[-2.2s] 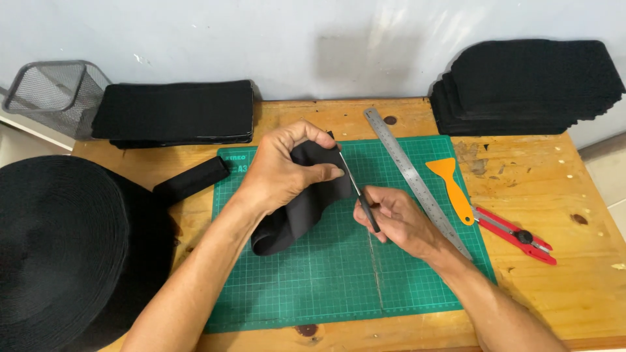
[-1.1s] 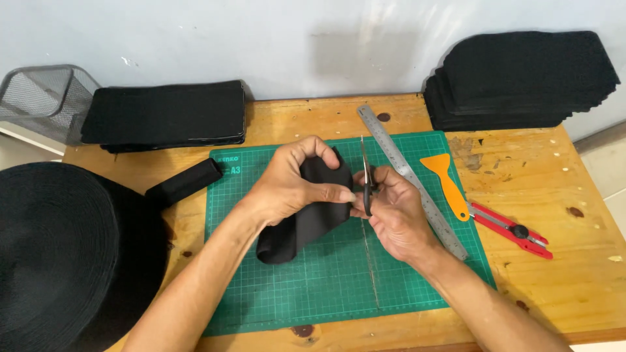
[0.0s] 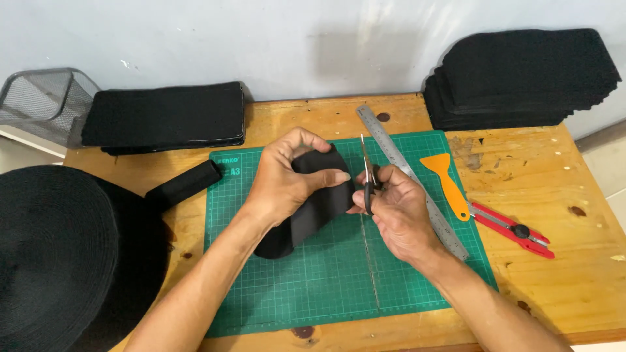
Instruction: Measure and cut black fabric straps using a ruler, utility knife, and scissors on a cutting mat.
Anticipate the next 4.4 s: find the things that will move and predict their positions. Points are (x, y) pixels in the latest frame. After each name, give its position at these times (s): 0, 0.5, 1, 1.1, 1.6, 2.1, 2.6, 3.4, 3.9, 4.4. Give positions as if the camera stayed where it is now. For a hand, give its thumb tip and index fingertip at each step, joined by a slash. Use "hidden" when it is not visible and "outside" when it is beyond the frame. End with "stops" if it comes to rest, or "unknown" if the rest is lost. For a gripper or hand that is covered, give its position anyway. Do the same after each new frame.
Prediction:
black fabric strap: (308, 211) (301, 199) (298, 199) (298, 199) (299, 202) (299, 204) (302, 207) (304, 211) stops
black-handled scissors: (368, 178) (371, 179) (354, 195) stops
left hand: (343, 177)/(327, 150) (327, 160)/(329, 139) (323, 161)/(313, 141) (324, 164)/(316, 142) (329, 167)/(321, 145) (328, 169)/(322, 149) (333, 173)/(328, 152) (338, 178)/(334, 158) (340, 178)/(335, 159) (342, 184)/(338, 163)
right hand: (355, 195)/(368, 184) (358, 193)/(364, 197) (352, 212)/(353, 218) (349, 212)/(352, 219) (348, 211)/(352, 222) (343, 215)/(349, 220) (345, 213)/(350, 219) (345, 206)/(353, 220) stops

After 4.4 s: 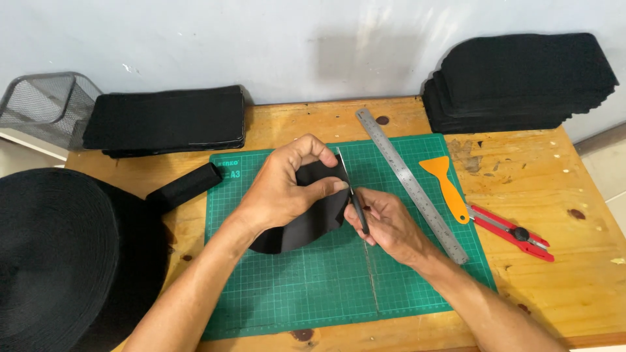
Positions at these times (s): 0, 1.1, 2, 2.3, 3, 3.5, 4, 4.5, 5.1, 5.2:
black fabric strap: (306, 215) (303, 214) (306, 211) (303, 212) (303, 212) (304, 212) (281, 196) stops
black-handled scissors: (353, 198) (352, 197) (361, 187) (356, 192) (351, 198) (373, 177) (351, 200) stops
left hand: (341, 187)/(337, 166) (335, 181)/(333, 161) (332, 176)/(329, 157) (329, 174)/(325, 157) (330, 174)/(326, 157) (327, 172)/(323, 155) (293, 143)/(282, 129) (294, 147)/(285, 132) stops
right hand: (345, 209)/(352, 223) (346, 208)/(353, 224) (353, 196)/(353, 213) (348, 206)/(353, 218) (345, 210)/(352, 225) (359, 188)/(358, 185) (345, 216)/(356, 228) (337, 222)/(356, 235) (339, 218)/(355, 233) (342, 218)/(355, 233)

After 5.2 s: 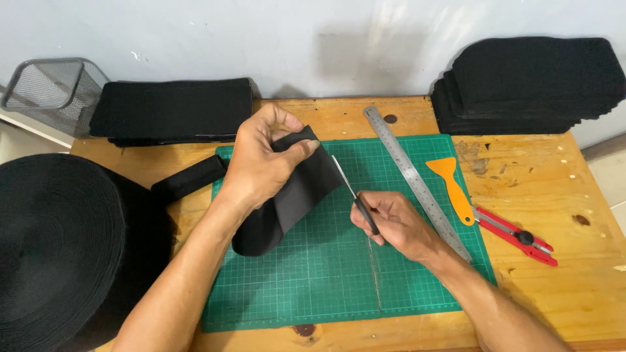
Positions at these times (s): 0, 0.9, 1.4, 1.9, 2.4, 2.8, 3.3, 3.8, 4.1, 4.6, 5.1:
black fabric strap: (292, 194) (297, 197) (297, 197) (300, 200) (295, 196) (282, 185) (284, 187) (285, 187) (283, 186) (282, 185) (288, 189)
left hand: (307, 142)/(299, 125) (314, 149)/(306, 131) (316, 149)/(308, 132) (319, 151)/(313, 134) (311, 145)/(303, 129) (293, 134)/(283, 119) (294, 138)/(286, 122) (297, 138)/(287, 123) (294, 137)/(286, 121) (295, 135)/(284, 119) (301, 140)/(292, 125)

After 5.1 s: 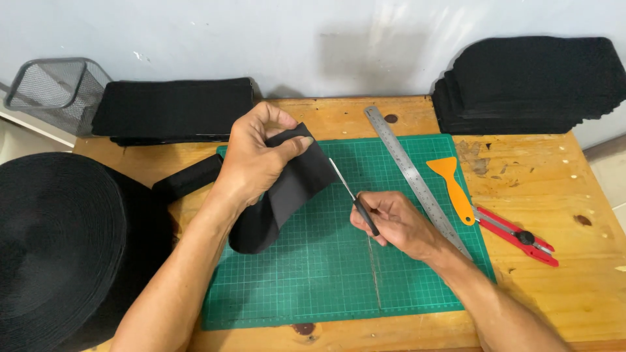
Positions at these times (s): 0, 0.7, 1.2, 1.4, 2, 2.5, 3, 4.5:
black fabric strap: (288, 189) (290, 193) (291, 193) (291, 193) (295, 196) (296, 198) (297, 199) (309, 223)
black-handled scissors: (356, 200) (355, 203) (355, 201) (355, 200) (356, 201) (356, 201) (357, 201) (383, 174)
left hand: (301, 140)/(292, 124) (305, 143)/(296, 127) (305, 143)/(297, 128) (307, 144)/(298, 127) (314, 146)/(305, 131) (316, 152)/(307, 135) (319, 152)/(310, 135) (342, 191)/(339, 158)
right hand: (351, 217)/(364, 233) (352, 219)/(364, 232) (348, 216)/(363, 232) (349, 215)/(364, 231) (349, 216)/(364, 232) (348, 217)/(363, 232) (350, 217)/(363, 231) (367, 185)/(367, 187)

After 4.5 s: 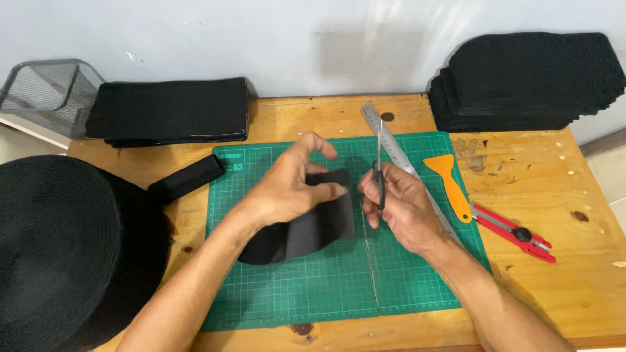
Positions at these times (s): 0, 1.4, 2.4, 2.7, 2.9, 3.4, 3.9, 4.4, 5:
black fabric strap: (305, 223) (330, 157) (298, 104) (305, 110) (304, 108) (305, 107) (310, 110) (314, 117) (315, 120)
black-handled scissors: (379, 172) (371, 169) (364, 187) (365, 186) (364, 187) (366, 187) stops
left hand: (338, 190)/(334, 156) (348, 182)/(335, 145) (338, 155)/(284, 81) (344, 160)/(294, 86) (340, 160)/(291, 89) (343, 160)/(294, 85) (345, 162)/(297, 87) (346, 168)/(303, 94) (341, 163)/(303, 100)
right hand: (363, 183)/(362, 186) (361, 191)/(375, 174) (362, 203)/(363, 216) (359, 201)/(363, 215) (358, 200)/(363, 216) (360, 201)/(368, 215) (363, 200)/(365, 215) stops

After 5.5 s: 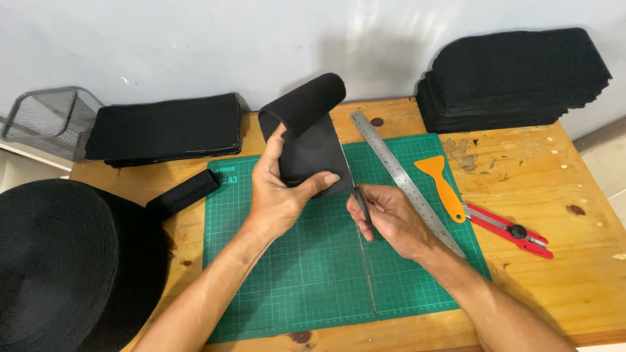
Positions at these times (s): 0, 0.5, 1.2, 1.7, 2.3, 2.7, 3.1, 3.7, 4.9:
black fabric strap: (308, 136) (313, 140) (285, 122) (280, 120) (293, 127) (316, 153) (296, 148) (289, 133) (303, 143)
black-handled scissors: (356, 188) (358, 187) (355, 190) (349, 195) (362, 181) (371, 175) (355, 191) (358, 185) (372, 171)
left hand: (335, 177)/(298, 114) (340, 183)/(305, 119) (321, 168)/(274, 105) (319, 163)/(267, 99) (322, 172)/(276, 110) (330, 167)/(306, 131) (312, 158)/(278, 113) (316, 176)/(268, 94) (320, 169)/(285, 114)
right hand: (350, 201)/(356, 218) (351, 200)/(357, 216) (352, 205)/(355, 216) (345, 209)/(353, 224) (349, 193)/(353, 211) (355, 192)/(364, 187) (340, 210)/(351, 203) (356, 195)/(352, 211) (362, 184)/(359, 189)

